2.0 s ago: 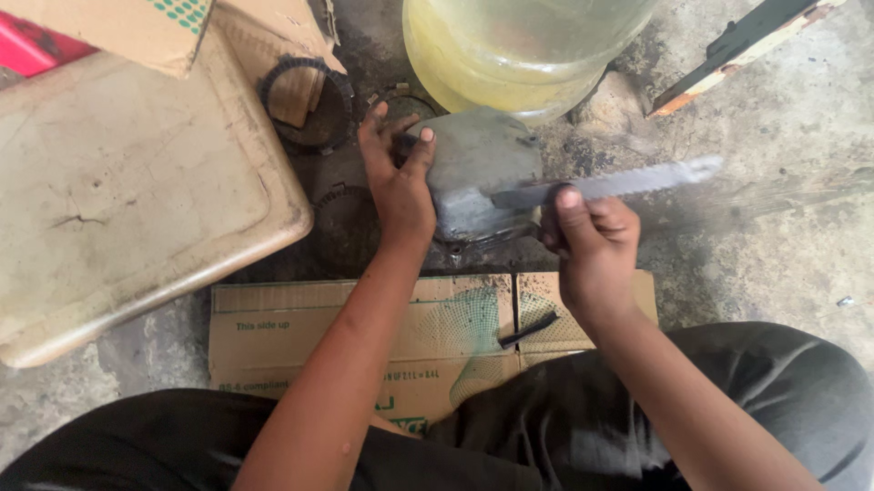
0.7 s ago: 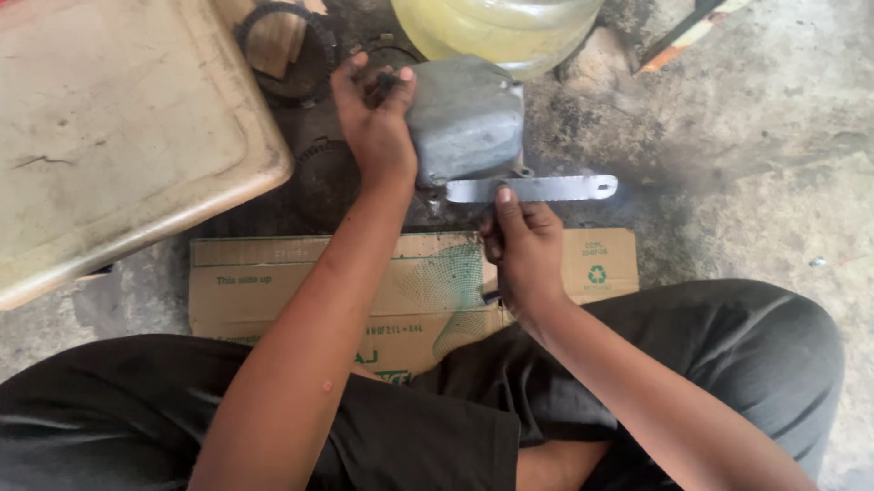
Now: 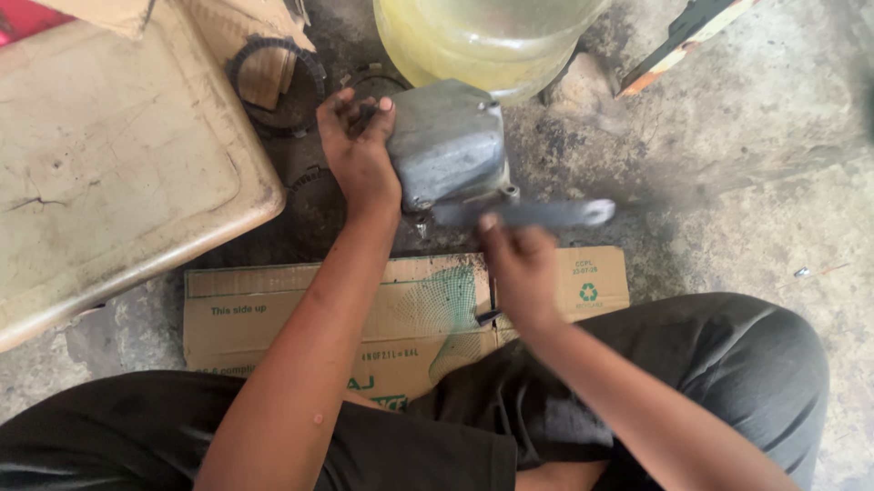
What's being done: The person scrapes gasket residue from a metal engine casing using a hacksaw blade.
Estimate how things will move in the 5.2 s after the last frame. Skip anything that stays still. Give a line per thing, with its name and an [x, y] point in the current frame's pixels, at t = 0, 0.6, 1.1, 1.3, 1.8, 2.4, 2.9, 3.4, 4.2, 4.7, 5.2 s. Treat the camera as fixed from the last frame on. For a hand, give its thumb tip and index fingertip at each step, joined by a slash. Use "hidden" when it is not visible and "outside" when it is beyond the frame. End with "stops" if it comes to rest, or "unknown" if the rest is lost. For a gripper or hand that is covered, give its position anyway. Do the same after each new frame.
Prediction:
gray metal engine casing: [445, 145] [445, 144] [445, 143] [445, 149] [446, 141] [444, 151] [478, 162] [472, 166] [454, 171] stops
silver hacksaw blade: [524, 214] [542, 213] [519, 211] [538, 212] [527, 219] [652, 156] [611, 143] [594, 131] [620, 118] [647, 133] [578, 149]
left hand: [386, 105]/[353, 91] [389, 105]/[356, 92] [389, 102]/[348, 89] [387, 105]/[344, 90] [388, 100]/[343, 86] [381, 101]/[380, 101] [410, 141]/[415, 122] [409, 129]/[363, 79] [399, 136]/[417, 113] [382, 137]/[404, 132] [384, 136]/[405, 131]
right hand: [495, 214]/[487, 242] [506, 215]/[489, 242] [493, 218]/[483, 248] [500, 215]/[489, 252] [492, 224]/[482, 259] [613, 147]/[597, 171] [599, 139]/[570, 138] [576, 125]/[561, 121] [563, 139]/[555, 144] [587, 146]/[567, 162] [542, 163]/[529, 197]

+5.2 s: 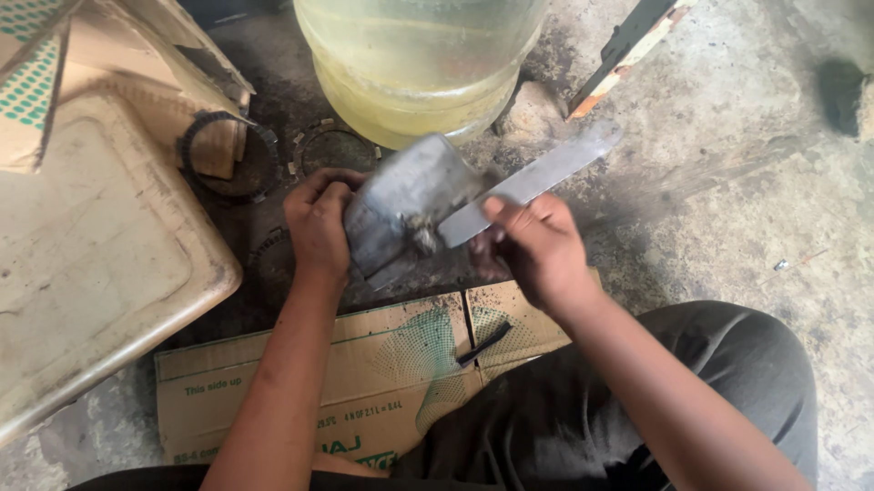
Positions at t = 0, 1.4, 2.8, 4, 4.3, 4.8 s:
gray metal engine casing: [414, 210] [405, 209] [476, 228] [447, 210] [439, 194] [435, 183]
silver hacksaw blade: [530, 184] [564, 194] [558, 183] [528, 197] [582, 161] [592, 131]
left hand: [343, 191]/[363, 182] [339, 194]/[354, 187] [446, 204]/[425, 193] [489, 284]/[430, 126] [470, 255]/[429, 118] [437, 235]/[420, 125]
right hand: [497, 203]/[489, 238] [508, 204]/[487, 220] [528, 162]/[493, 161] [504, 176]/[489, 196] [556, 155]/[550, 206] [553, 136]/[530, 142]

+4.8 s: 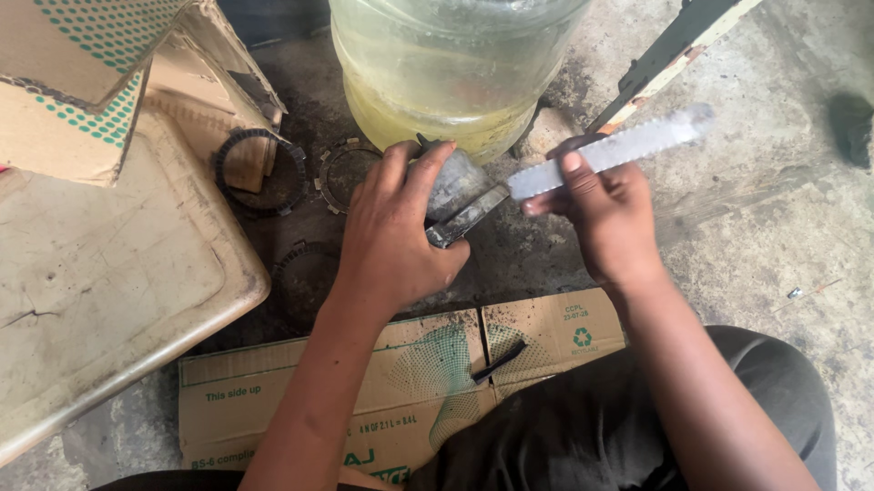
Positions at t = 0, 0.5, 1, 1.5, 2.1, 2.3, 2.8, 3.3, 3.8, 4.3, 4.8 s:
gray metal engine casing: [457, 196] [453, 193] [460, 195] [444, 192] [457, 206] [463, 207] [451, 193] [449, 191] [458, 192] [461, 191] [483, 221]
silver hacksaw blade: [610, 151] [639, 143] [598, 179] [573, 165] [495, 253] [492, 252] [527, 218] [516, 200] [483, 246] [489, 232] [471, 249]
left hand: [457, 247]/[446, 142] [454, 244]/[439, 141] [465, 245]/[454, 136] [443, 240]/[423, 139] [461, 255]/[451, 140] [467, 259]/[454, 147] [458, 243]/[426, 138] [459, 238]/[420, 135] [460, 240]/[430, 123] [470, 244]/[446, 137] [433, 196]/[433, 153]
right hand: [572, 156]/[550, 160] [621, 129]/[603, 146] [569, 173]/[554, 187] [531, 191]/[512, 186] [509, 247]/[495, 210] [506, 250]/[502, 210] [514, 244]/[511, 238] [486, 243]/[482, 228] [494, 260]/[491, 232] [499, 250]/[502, 224] [446, 292]/[447, 296]

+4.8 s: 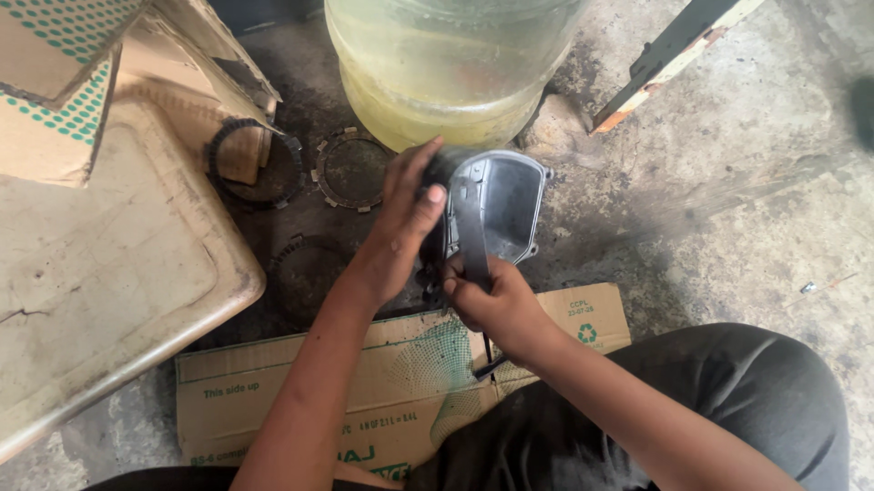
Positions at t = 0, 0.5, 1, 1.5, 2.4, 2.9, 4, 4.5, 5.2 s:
gray metal engine casing: [486, 213] [472, 222] [450, 233] [482, 242] [509, 267] [519, 255] [464, 225] [477, 221] [484, 213]
silver hacksaw blade: [474, 241] [687, 125] [636, 123] [630, 130] [614, 192] [621, 157] [580, 162] [614, 144] [599, 157]
left hand: [434, 188]/[434, 141] [411, 180]/[406, 139] [409, 190]/[357, 107] [507, 265]/[429, 101] [526, 339]/[525, 206] [518, 331]/[529, 203] [504, 291]/[458, 132] [520, 278]/[472, 134] [532, 277]/[486, 132]
right hand: [448, 286]/[449, 290] [669, 159]/[667, 140] [614, 156]/[608, 154] [630, 131]/[576, 128] [621, 175]/[580, 191] [602, 163]/[571, 163] [542, 183]/[540, 190] [578, 155]/[572, 178] [566, 172]/[561, 195]

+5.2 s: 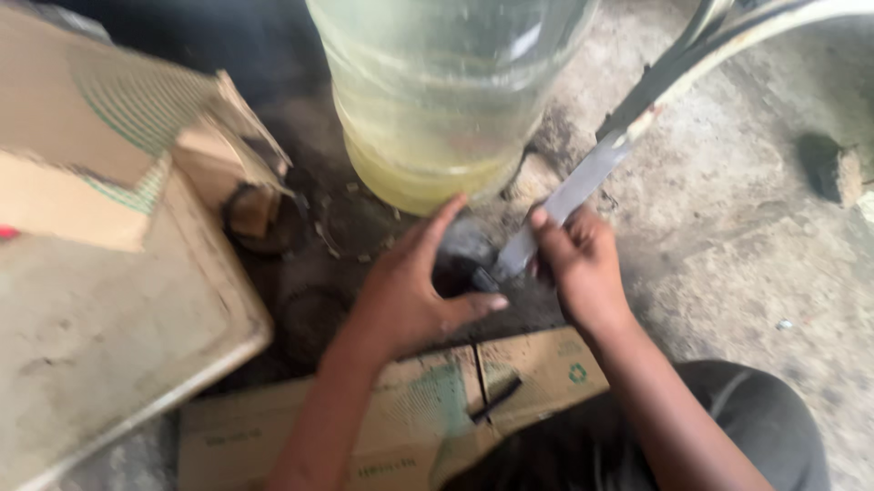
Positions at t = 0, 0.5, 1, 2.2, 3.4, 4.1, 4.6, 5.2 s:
gray metal engine casing: [464, 256] [472, 257] [451, 256] [446, 276] [477, 273] [467, 267] [458, 267] [432, 277]
silver hacksaw blade: [564, 203] [599, 192] [566, 206] [613, 186] [644, 163] [672, 152] [565, 236] [545, 208]
left hand: [510, 313]/[463, 186] [503, 303]/[458, 190] [487, 298]/[434, 177] [424, 298]/[406, 259] [486, 282]/[468, 259] [463, 265]/[450, 197] [456, 263]/[434, 192] [402, 255]/[377, 202]
right hand: [536, 217]/[534, 237] [563, 207]/[558, 239] [546, 212]/[533, 232] [600, 182]/[587, 195] [601, 202]/[593, 221] [625, 201]/[606, 207] [546, 255]/[545, 252] [528, 219]/[513, 226]

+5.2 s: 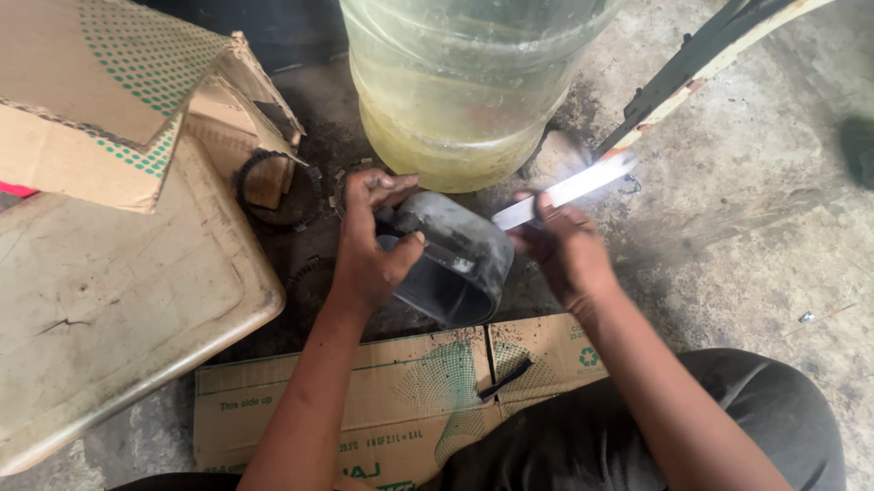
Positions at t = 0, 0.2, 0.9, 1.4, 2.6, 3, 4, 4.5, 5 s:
gray metal engine casing: [447, 256] [439, 255] [429, 276] [433, 278] [438, 270] stops
silver hacksaw blade: [565, 191] [561, 198] [501, 199] [508, 222] [533, 196] [534, 190] [526, 229] [540, 209] [515, 254]
left hand: [417, 233]/[393, 177] [407, 227]/[373, 164] [416, 228]/[398, 186] [452, 223]/[425, 255] [444, 215]/[431, 243] [441, 212]/[427, 241] [449, 217]/[432, 242] [455, 220]/[440, 246] [447, 225]/[439, 239]
right hand: [547, 201]/[531, 208] [537, 200]/[514, 207] [470, 230]/[461, 232] [477, 247]/[467, 254] [491, 213]/[485, 226] [485, 221]/[482, 229] [480, 249]/[488, 260] [491, 229]/[501, 243] [474, 268]/[476, 274]

